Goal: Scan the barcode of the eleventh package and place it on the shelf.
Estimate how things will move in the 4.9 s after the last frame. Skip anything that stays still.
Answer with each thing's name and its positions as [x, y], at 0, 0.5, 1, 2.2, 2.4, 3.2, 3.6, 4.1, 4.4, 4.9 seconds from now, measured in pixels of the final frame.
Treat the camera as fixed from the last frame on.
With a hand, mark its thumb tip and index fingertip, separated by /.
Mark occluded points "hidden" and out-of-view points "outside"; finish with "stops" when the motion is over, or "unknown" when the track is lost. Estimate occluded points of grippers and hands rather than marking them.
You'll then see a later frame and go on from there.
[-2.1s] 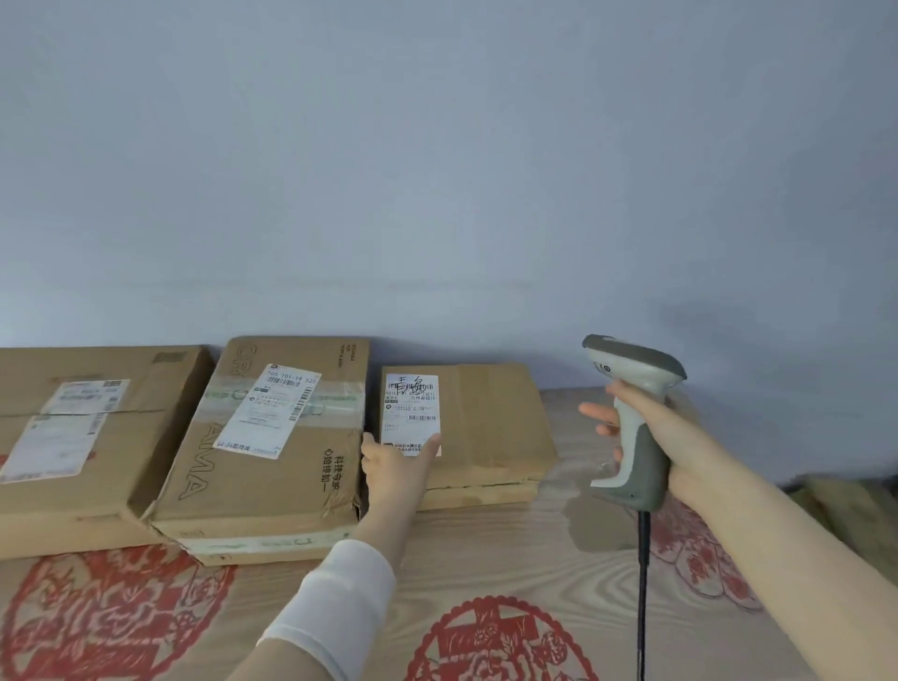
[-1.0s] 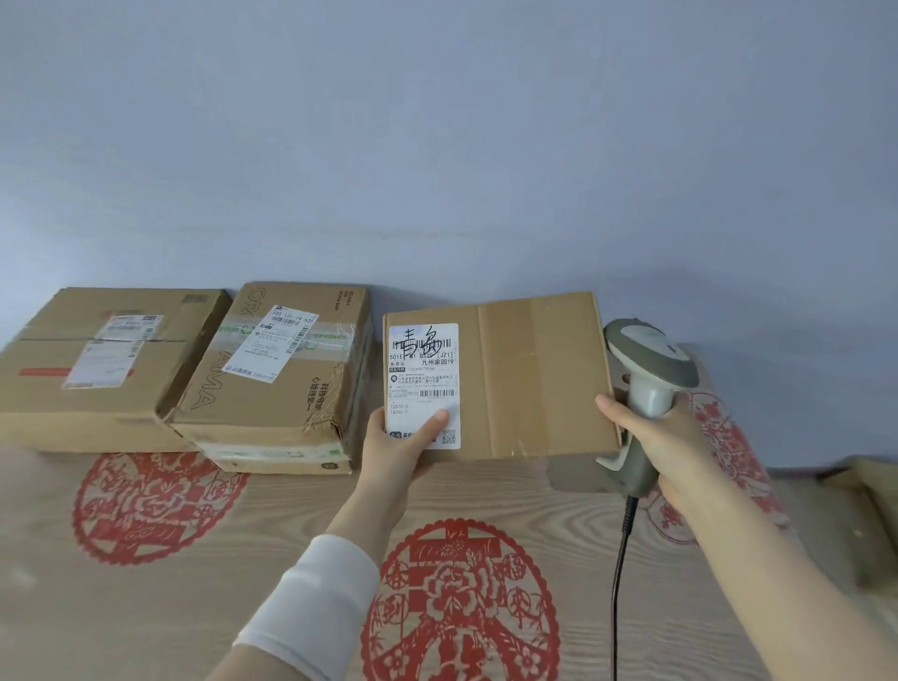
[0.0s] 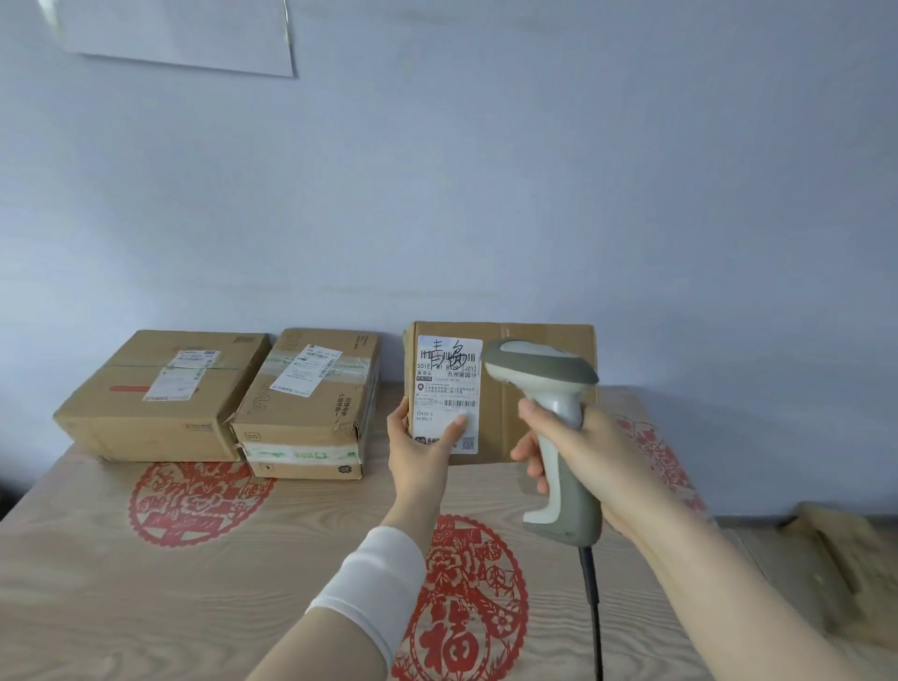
grey handheld barcode scanner: [558, 433] [537, 438] [595, 388] hidden hidden hidden hidden hidden hidden hidden
small cardboard box with handwritten label: [494, 393] [503, 388] [461, 359] hidden hidden hidden hidden hidden hidden hidden
left hand: [465, 416]/[415, 400] [474, 411]/[421, 394] [424, 389]/[378, 382] unknown
right hand: [516, 400]/[515, 436] [498, 400]/[499, 443] [553, 364]/[541, 351] unknown

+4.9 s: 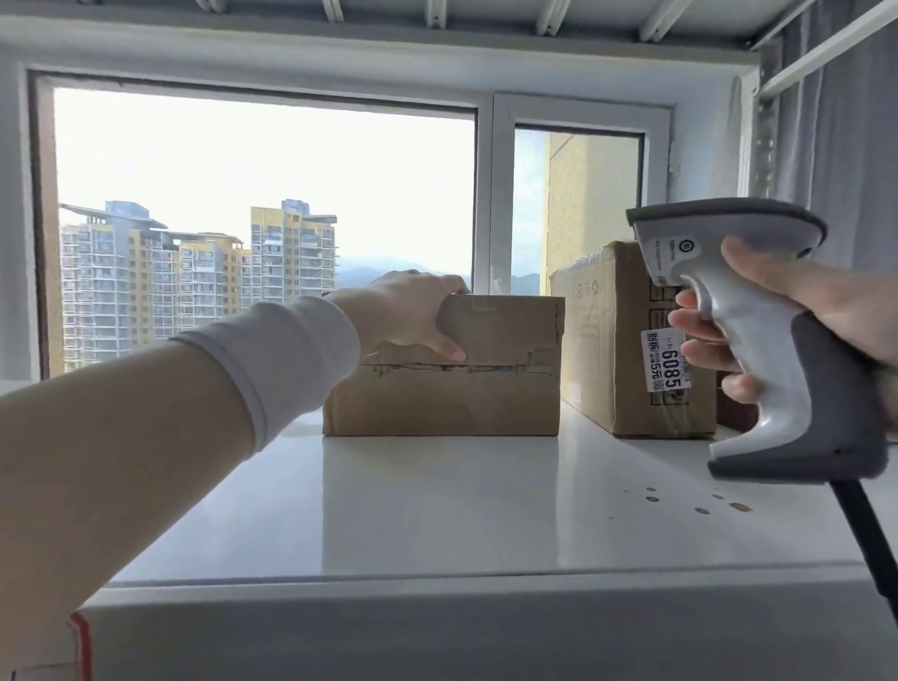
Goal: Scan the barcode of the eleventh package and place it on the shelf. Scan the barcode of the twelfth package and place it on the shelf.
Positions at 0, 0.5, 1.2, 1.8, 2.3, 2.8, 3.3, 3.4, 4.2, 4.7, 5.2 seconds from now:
grey handheld barcode scanner: [765, 337] outside hidden hidden hidden hidden hidden hidden hidden hidden hidden
small cardboard box with handwritten label: [445, 365] [449, 396] stops
left hand: [466, 358]/[465, 297] [640, 247]/[610, 162] unknown
right hand: [746, 260]/[666, 304] outside/[813, 274] unknown

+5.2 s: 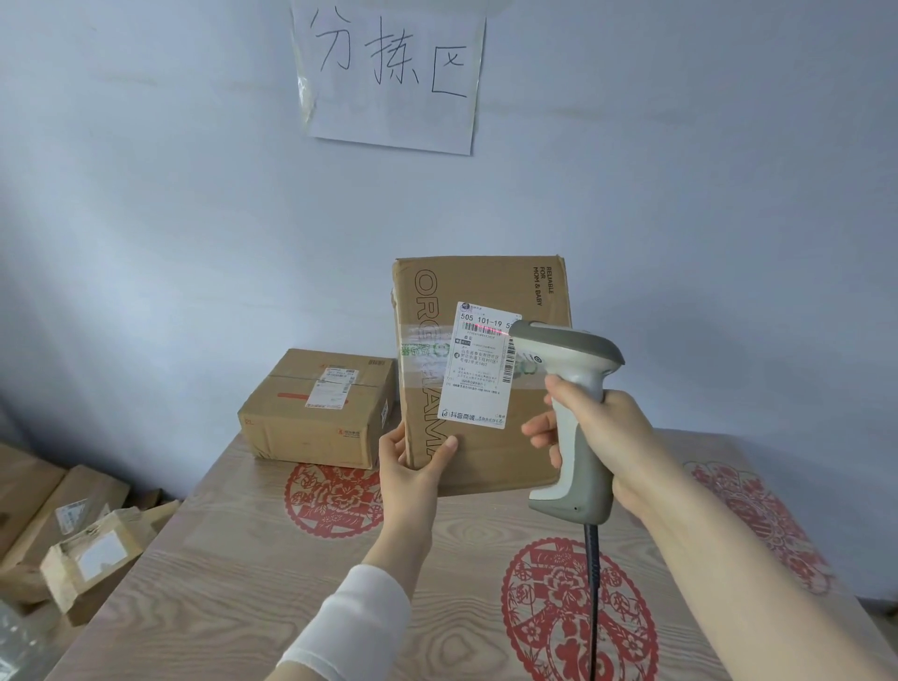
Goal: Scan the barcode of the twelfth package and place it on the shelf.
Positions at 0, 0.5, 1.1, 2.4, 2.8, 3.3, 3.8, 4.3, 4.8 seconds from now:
grey handheld barcode scanner: [575, 418] [629, 378] [271, 349] hidden hidden hidden hidden hidden hidden
cardboard box with green-printed white tape: [481, 374] [462, 359] outside hidden hidden hidden hidden hidden hidden
left hand: [457, 438]/[420, 421] [429, 426]/[393, 417] outside unknown
right hand: [541, 378]/[535, 406] [594, 344]/[589, 344] [182, 324]/[233, 286] unknown

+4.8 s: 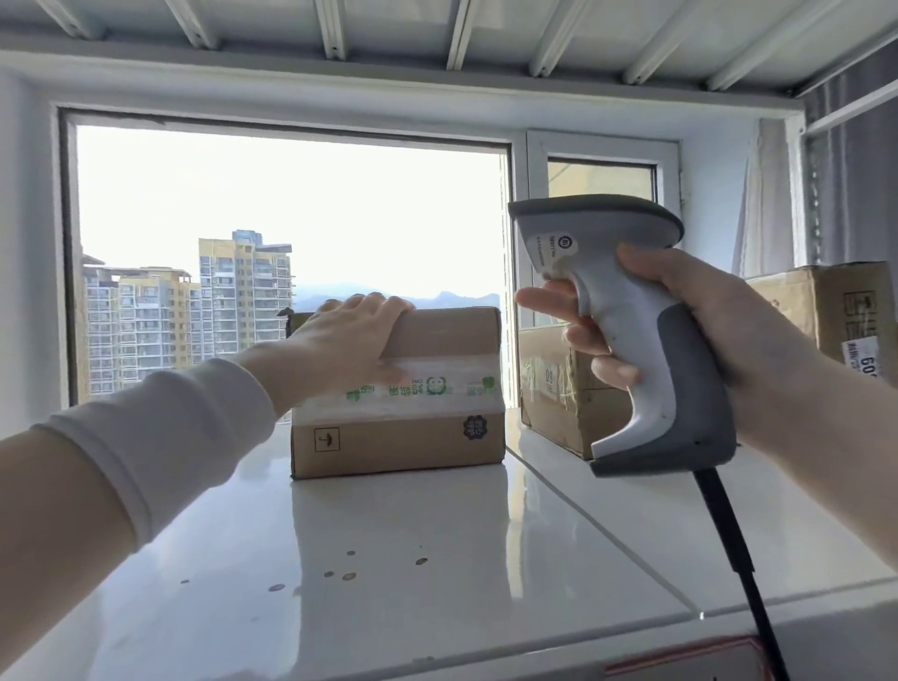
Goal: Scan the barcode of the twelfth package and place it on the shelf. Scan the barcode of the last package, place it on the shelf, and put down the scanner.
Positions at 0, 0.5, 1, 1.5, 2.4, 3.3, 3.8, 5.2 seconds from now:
grey handheld barcode scanner: [638, 333] outside hidden hidden hidden hidden hidden hidden
cardboard box with green-printed white tape: [397, 392] [420, 378] stops
left hand: [416, 375]/[413, 305] [715, 297]/[654, 225] unknown
right hand: [612, 262]/[543, 276] outside/[873, 279] unknown

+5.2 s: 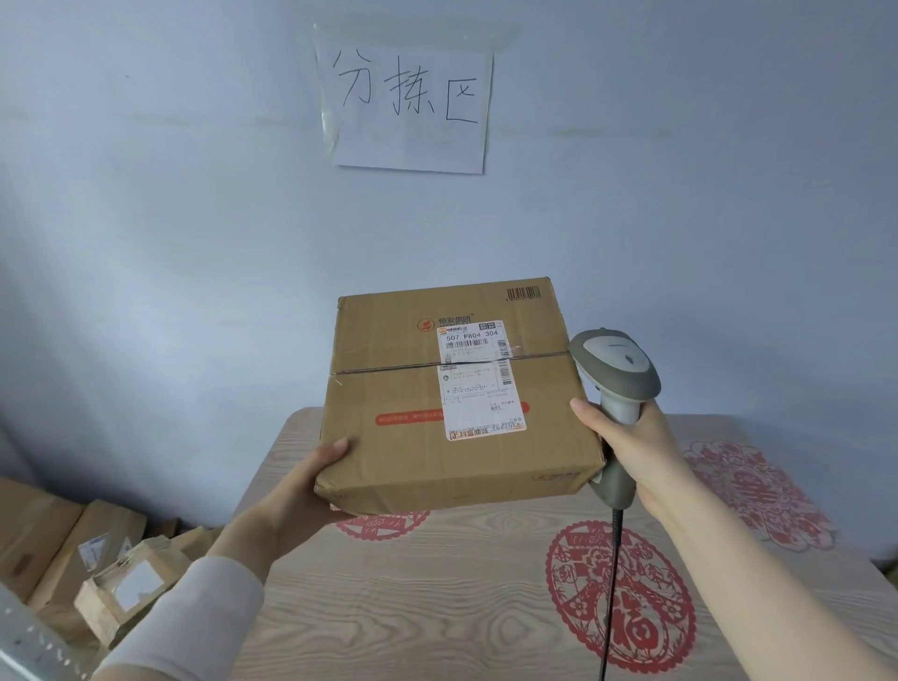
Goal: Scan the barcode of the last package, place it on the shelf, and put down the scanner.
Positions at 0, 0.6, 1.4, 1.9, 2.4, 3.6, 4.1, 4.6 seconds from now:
grey handheld barcode scanner: [617, 414] [593, 422] [567, 434] [579, 403] [375, 434] hidden hidden hidden
large cardboard box with red stripe: [456, 396] [441, 398] [438, 400] [416, 400] [85, 479] hidden hidden hidden
left hand: [360, 456]/[379, 445] [360, 469]/[340, 423] [362, 474]/[341, 430] [318, 491]/[317, 445] outside unknown
right hand: [565, 402]/[582, 383] [549, 386]/[538, 412] [513, 398]/[517, 431] [526, 376]/[519, 383] [315, 433]/[321, 405] unknown

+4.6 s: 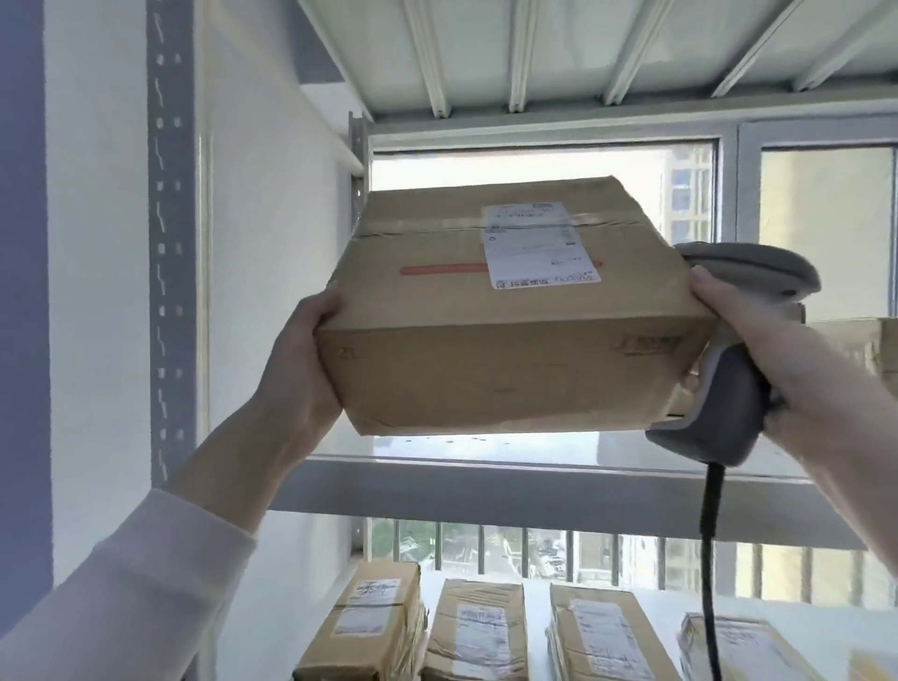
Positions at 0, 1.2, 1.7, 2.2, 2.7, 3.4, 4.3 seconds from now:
grey handheld barcode scanner: hidden [718, 385] [723, 383] [682, 381] [757, 409] hidden hidden
large cardboard box with red stripe: hidden [510, 385] [480, 372] [473, 369] [479, 371] hidden hidden

